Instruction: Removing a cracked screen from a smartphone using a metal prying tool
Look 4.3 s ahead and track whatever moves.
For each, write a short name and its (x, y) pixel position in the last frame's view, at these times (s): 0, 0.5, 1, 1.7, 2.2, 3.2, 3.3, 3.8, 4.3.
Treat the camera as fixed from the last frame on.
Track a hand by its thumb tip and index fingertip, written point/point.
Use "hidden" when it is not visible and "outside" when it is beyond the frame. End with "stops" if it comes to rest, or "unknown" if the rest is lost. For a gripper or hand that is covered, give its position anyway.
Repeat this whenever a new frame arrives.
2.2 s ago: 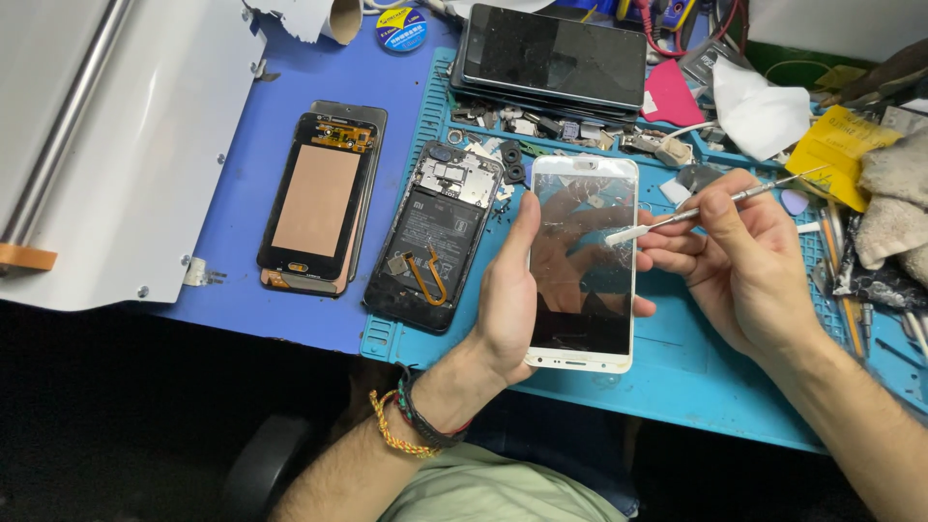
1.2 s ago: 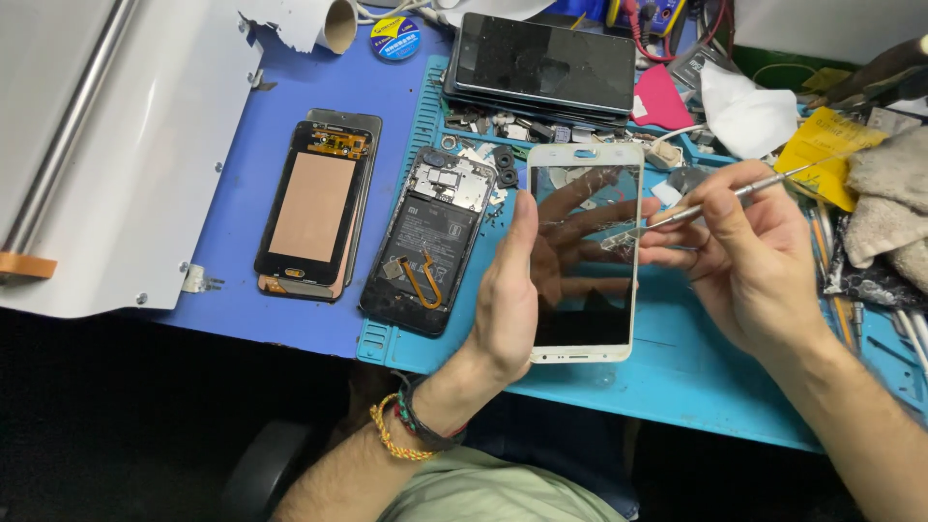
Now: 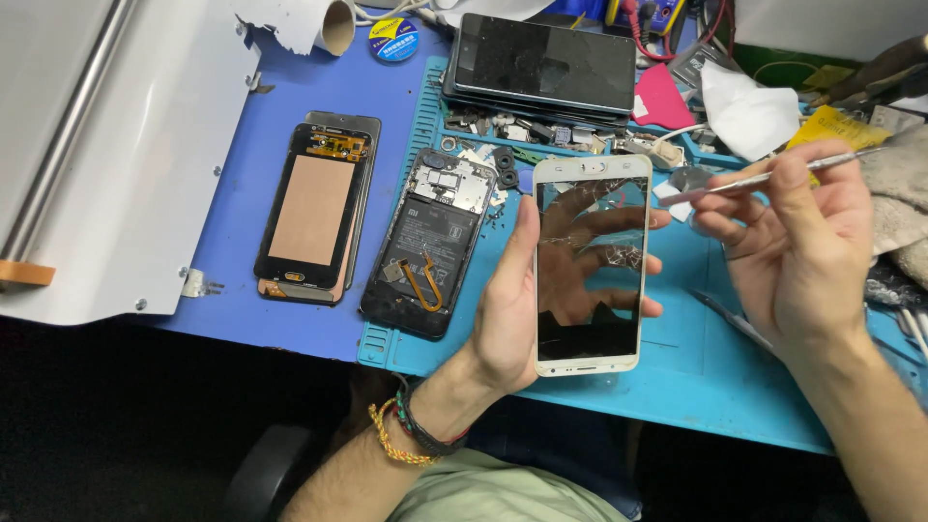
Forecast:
cracked white phone screen glass: (590, 265) (608, 274) (607, 273) (610, 277) (598, 276) (584, 269) (584, 270) (597, 266) (619, 277)
metal prying tool: (771, 175) (809, 171) (806, 173) (735, 202) (698, 223) (698, 221) (699, 219) (725, 216) (778, 239)
left hand: (522, 203)/(614, 189) (554, 206)/(647, 205) (555, 208)/(644, 204) (559, 208)/(667, 215) (546, 202)/(648, 212) (525, 199)/(627, 187) (526, 198)/(628, 189) (526, 215)/(547, 182) (603, 258)/(612, 176)
right hand: (783, 162)/(785, 166) (816, 161)/(826, 158) (807, 160)/(814, 159) (733, 199)/(734, 203) (717, 206)/(702, 222) (698, 210)/(699, 231) (701, 211)/(698, 229) (715, 214)/(724, 212) (732, 241)/(759, 229)

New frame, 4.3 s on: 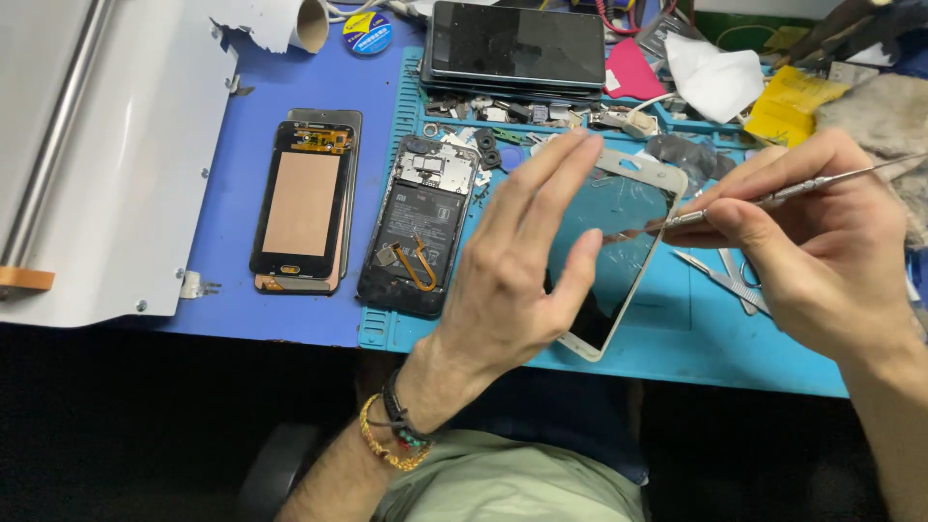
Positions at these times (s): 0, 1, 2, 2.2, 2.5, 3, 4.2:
cracked white phone screen glass: (609, 246) (665, 266) (679, 258) (671, 263) (673, 268) (678, 267) (667, 263)
metal prying tool: (761, 199) (813, 245) (823, 277) (820, 278) (828, 278) (827, 279) (811, 276)
left hand: (591, 228)/(594, 144) (640, 225)/(693, 182) (654, 240)/(690, 214) (662, 221)/(686, 213) (679, 239)/(671, 239) (678, 251)/(660, 250) (660, 254)/(648, 237)
right hand: (717, 205)/(743, 191) (785, 237)/(759, 237) (800, 261)/(776, 259) (803, 266)/(827, 258) (822, 266)/(838, 264) (785, 265)/(822, 266) (776, 262)/(808, 272)

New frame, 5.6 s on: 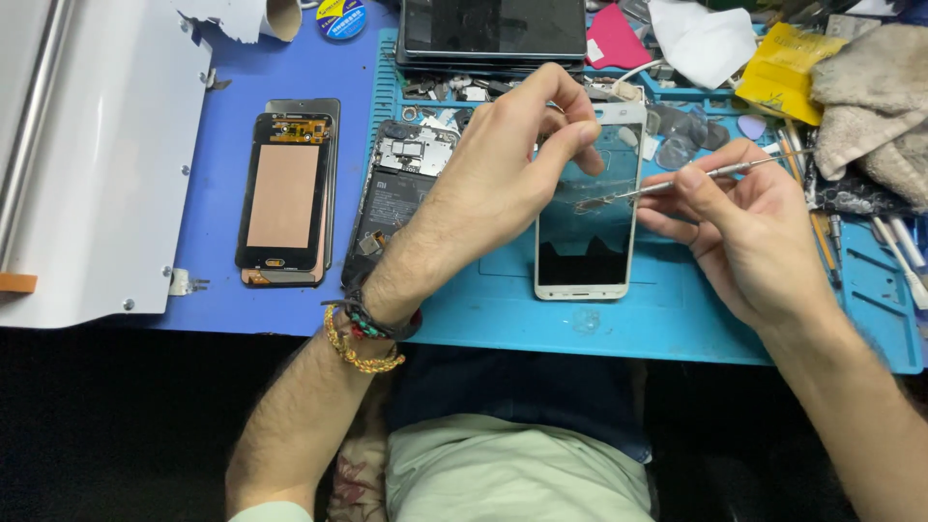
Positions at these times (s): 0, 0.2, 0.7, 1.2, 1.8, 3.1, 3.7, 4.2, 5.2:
cracked white phone screen glass: (590, 203) (596, 207) (582, 210) (582, 206) (591, 193) (635, 267) (591, 237) (578, 253) (597, 269)
metal prying tool: (677, 184) (680, 177) (670, 186) (666, 195) (698, 192) (819, 242) (724, 272) (743, 316) (747, 292)
left hand: (593, 126)/(582, 135) (586, 114)/(579, 119) (593, 139)/(569, 120) (594, 150)/(575, 129) (612, 150)/(588, 118) (574, 318)/(598, 203) (443, 178)/(489, 92) (504, 180)/(550, 134) (520, 194)/(582, 169)
right hand: (684, 175)/(697, 174) (689, 165)/(698, 172) (673, 178)/(676, 183) (673, 186)/(679, 185) (686, 189)/(709, 186) (827, 229)/(853, 226) (745, 272)/(751, 274) (719, 315)/(747, 315) (732, 277)/(764, 292)

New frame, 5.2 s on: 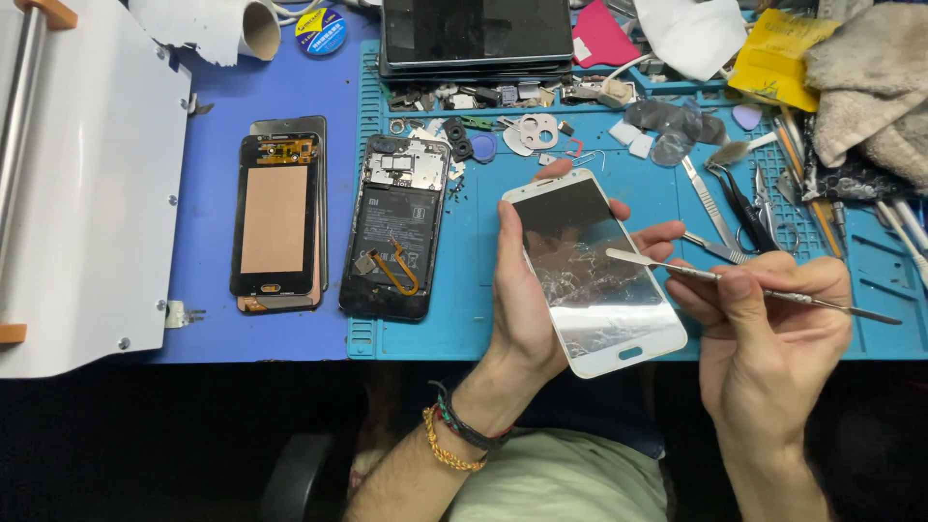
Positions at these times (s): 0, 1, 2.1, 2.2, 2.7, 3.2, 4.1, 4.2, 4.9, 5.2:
cracked white phone screen glass: (592, 271) (589, 288) (598, 277) (598, 278) (602, 278) (602, 280) (605, 288) (603, 288) (595, 286) (596, 291)
metal prying tool: (750, 287) (738, 252) (763, 256) (761, 262) (755, 272) (761, 264) (751, 245) (750, 246) (744, 277) (739, 277)
left hand: (507, 197)/(570, 165) (533, 193)/(609, 179) (517, 203)/(582, 177) (514, 206)/(582, 174) (511, 212)/(573, 173) (520, 207)/(586, 174) (535, 204)/(608, 182) (535, 204)/(607, 181) (530, 197)/(606, 182) (541, 196)/(616, 186)
right hand: (733, 272)/(767, 286) (726, 243)/(749, 244) (738, 241)/(781, 248) (739, 246)/(780, 252) (738, 253)/(778, 269) (742, 251)/(785, 256) (733, 235)/(764, 234) (731, 237)/(761, 237) (723, 266)/(747, 273) (715, 269)/(745, 268)

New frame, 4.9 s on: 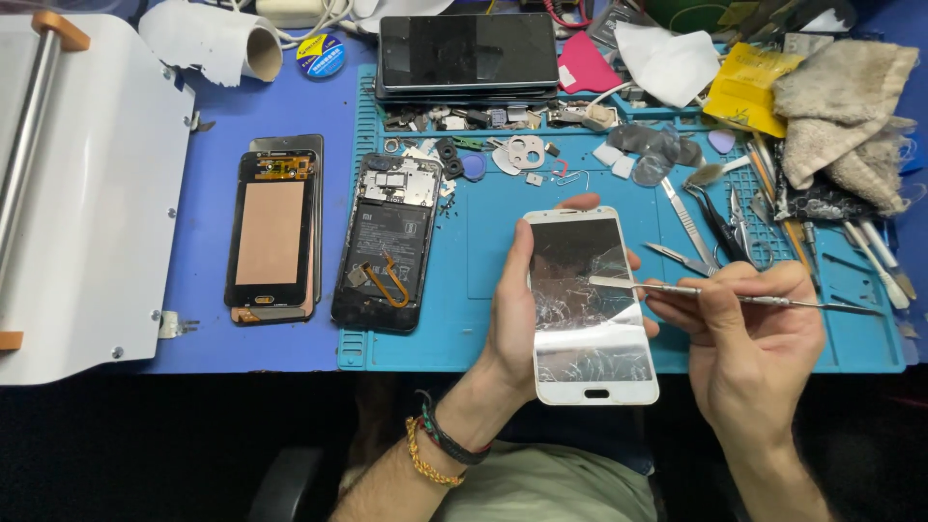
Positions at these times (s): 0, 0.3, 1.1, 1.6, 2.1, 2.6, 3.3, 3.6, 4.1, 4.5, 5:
metal prying tool: (732, 296) (727, 295) (729, 281) (752, 279) (740, 291) (704, 295) (682, 299) (681, 291) (685, 293) (696, 280) (711, 276)
right hand: (712, 285)/(735, 292) (704, 287)/(732, 287) (716, 267)/(734, 272) (741, 269)/(762, 276) (729, 280)/(756, 286) (681, 291)/(707, 294) (658, 296)/(685, 297) (685, 305)/(703, 286) (705, 296)/(742, 299) (725, 283)/(757, 282) (738, 280)/(772, 278)

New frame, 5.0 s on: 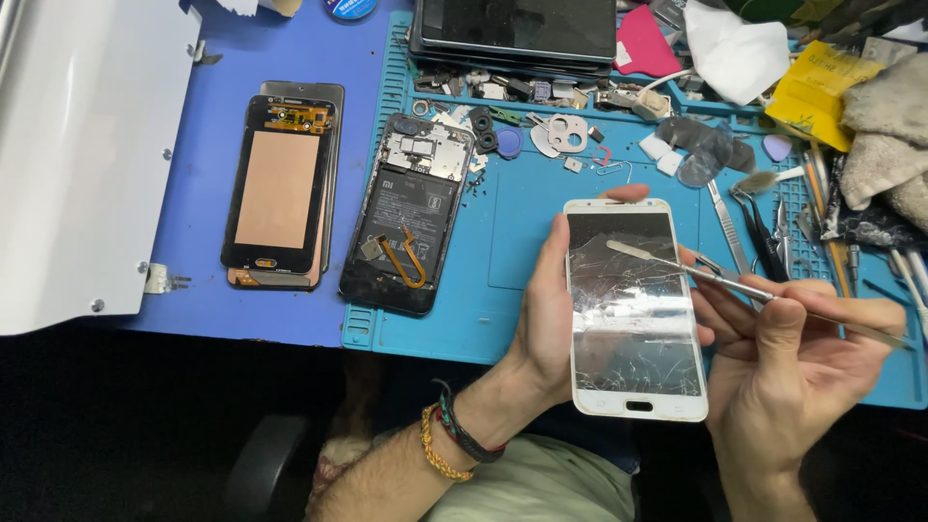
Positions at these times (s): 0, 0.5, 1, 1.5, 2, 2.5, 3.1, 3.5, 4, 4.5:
cracked white phone screen glass: (632, 307) (630, 307) (629, 310) (623, 321) (614, 292) (614, 286) (619, 287) (634, 296) (635, 310) (629, 317)
metal prying tool: (754, 293) (780, 287) (787, 289) (849, 277) (855, 356) (835, 387) (801, 356) (767, 261) (773, 257) (787, 259)
left hand: (566, 208)/(646, 199) (558, 213)/(639, 191) (566, 212)/(649, 196) (570, 215)/(657, 200) (540, 211)/(619, 176) (547, 205)/(621, 175) (551, 200)/(631, 174) (572, 199)/(656, 184) (582, 203)/(667, 195) (591, 210)/(672, 198)
right hand: (788, 302)/(819, 302) (816, 295)/(845, 295) (827, 296)/(852, 302) (872, 279)/(892, 292) outside/(885, 353) (923, 391)/(860, 369) (875, 362)/(886, 348) (798, 261)/(833, 259) (804, 253)/(839, 261) (825, 258)/(853, 266)

